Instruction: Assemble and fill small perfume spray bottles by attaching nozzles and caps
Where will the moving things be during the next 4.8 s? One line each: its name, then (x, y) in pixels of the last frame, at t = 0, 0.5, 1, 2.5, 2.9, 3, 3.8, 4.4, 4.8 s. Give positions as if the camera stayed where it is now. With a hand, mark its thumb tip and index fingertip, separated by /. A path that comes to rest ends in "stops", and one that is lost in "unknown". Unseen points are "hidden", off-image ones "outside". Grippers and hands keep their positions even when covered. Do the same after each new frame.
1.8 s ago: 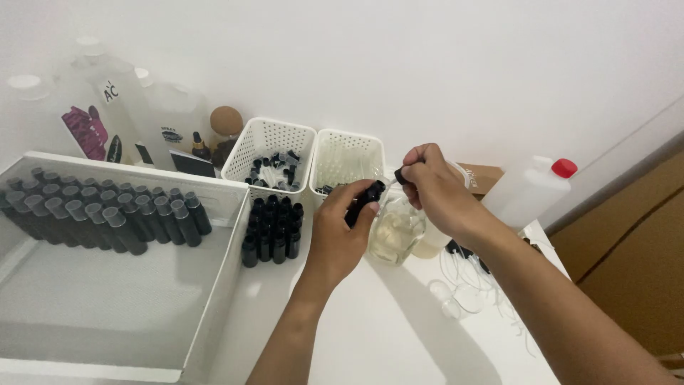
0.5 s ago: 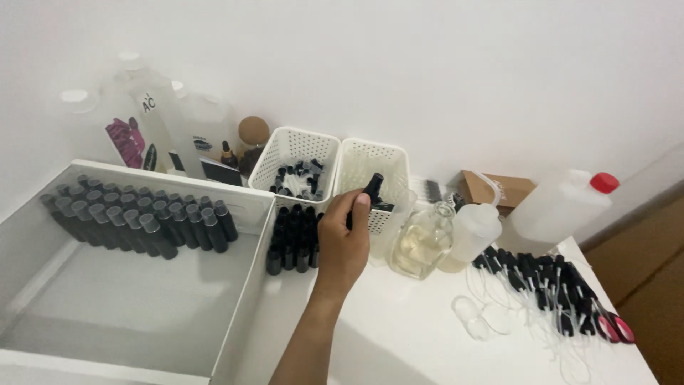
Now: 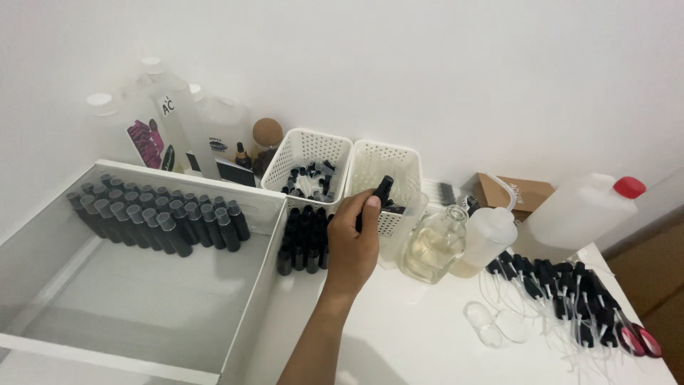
small black spray bottle: (370, 209) (368, 207) (373, 214) (384, 205) (383, 209) (388, 209) (432, 240) (421, 207) (446, 188)
black spray nozzle: (385, 186) (383, 185) (401, 198) (397, 180) (397, 184) (402, 189) (441, 218) (439, 178) (455, 149)
left hand: (374, 197)/(382, 191) (373, 197)/(380, 190) (387, 207)/(387, 196) (392, 209)/(386, 188) (394, 209)/(383, 186) (399, 211)/(388, 189) (444, 255)/(431, 221) (419, 208)/(413, 215) (414, 164)/(405, 177)

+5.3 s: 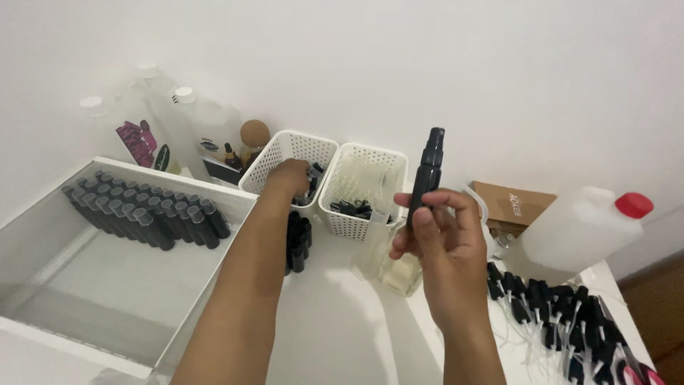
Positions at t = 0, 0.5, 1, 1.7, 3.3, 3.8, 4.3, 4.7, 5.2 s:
small black spray bottle: (424, 192) (426, 194) (386, 201) (384, 248) (155, 223) hidden hidden hidden hidden
black spray nozzle: (434, 145) (436, 144) (384, 157) (396, 219) hidden hidden hidden hidden hidden
small clear spray cap: hidden hidden (326, 114) (398, 212) hidden hidden hidden hidden hidden
left hand: (299, 184)/(306, 170) (302, 172)/(305, 163) (330, 118)/(336, 114) (393, 224)/(396, 193) (148, 223)/(162, 208) (162, 221)/(163, 201) (361, 280)/(358, 253) (372, 273)/(364, 256) (364, 273)/(361, 259)
right hand: (422, 210)/(426, 204) (424, 213)/(429, 207) (384, 217)/(400, 198) (420, 195)/(360, 218) unknown

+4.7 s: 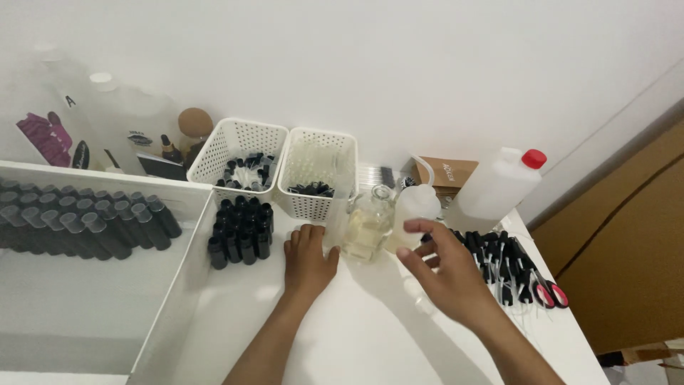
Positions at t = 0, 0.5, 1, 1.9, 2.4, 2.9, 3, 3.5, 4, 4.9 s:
glass bottle of yellowish perfume: (368, 226) (339, 221) (331, 237) (341, 231) (340, 235) (349, 233) (351, 232) (358, 232) (358, 229) (351, 229)
left hand: (335, 248)/(324, 234) (327, 248)/(322, 236) (328, 247)/(321, 235) (330, 247)/(322, 235) (331, 247)/(322, 235) (329, 253)/(323, 236) (327, 253)/(322, 236) (324, 252)/(324, 238) stops
right hand: (396, 259)/(403, 231) (352, 245)/(385, 199) (340, 250)/(382, 229) (360, 237)/(374, 183) (363, 236)/(365, 186) (370, 229)/(363, 183) (370, 229)/(363, 182) (375, 229)/(366, 184) (376, 228)/(367, 186) (375, 221)/(363, 180)

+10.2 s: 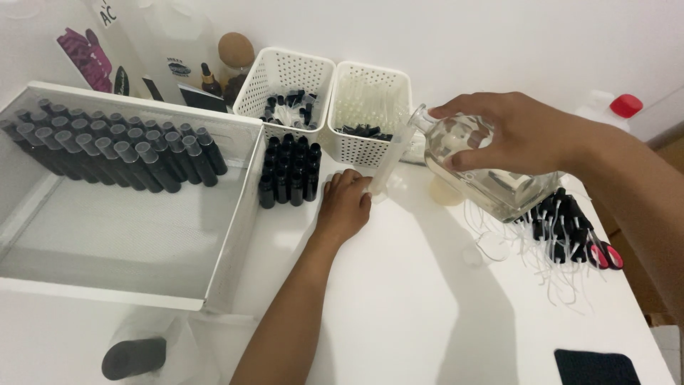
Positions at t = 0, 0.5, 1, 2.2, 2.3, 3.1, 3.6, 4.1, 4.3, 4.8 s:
glass bottle of yellowish perfume: (483, 164) (483, 164) (483, 164) (482, 164) (482, 164) (466, 172) (436, 183) (423, 178) (423, 172) (424, 170)
right hand: (452, 163)/(432, 115) (453, 164)/(432, 115) (451, 164)/(430, 116) (452, 163)/(431, 115) (451, 163)/(430, 114) (448, 176)/(439, 117) (428, 199)/(446, 143) (419, 189)/(447, 140) (424, 185)/(455, 138) (518, 152)/(518, 163)

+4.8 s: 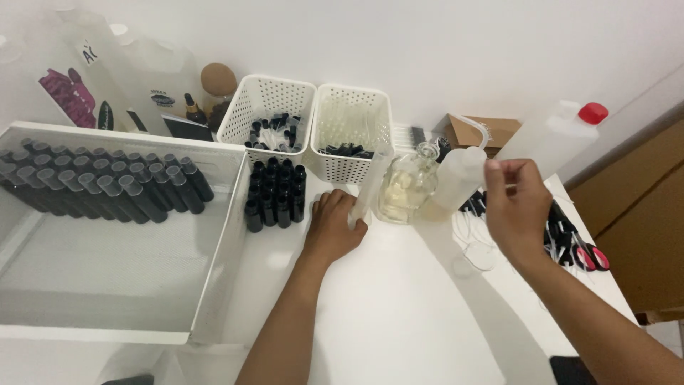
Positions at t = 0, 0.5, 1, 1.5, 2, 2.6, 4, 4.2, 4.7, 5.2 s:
plastic squeeze wash bottle: (454, 183) (458, 182) (502, 182) (481, 216) (477, 220) (483, 218) (488, 214) stops
right hand: (493, 164)/(495, 174) (437, 196)/(480, 170) (500, 186)/(525, 153) (477, 222)/(498, 175) (483, 219)/(501, 178) (485, 217)/(501, 176) (491, 212)/(509, 169) stops

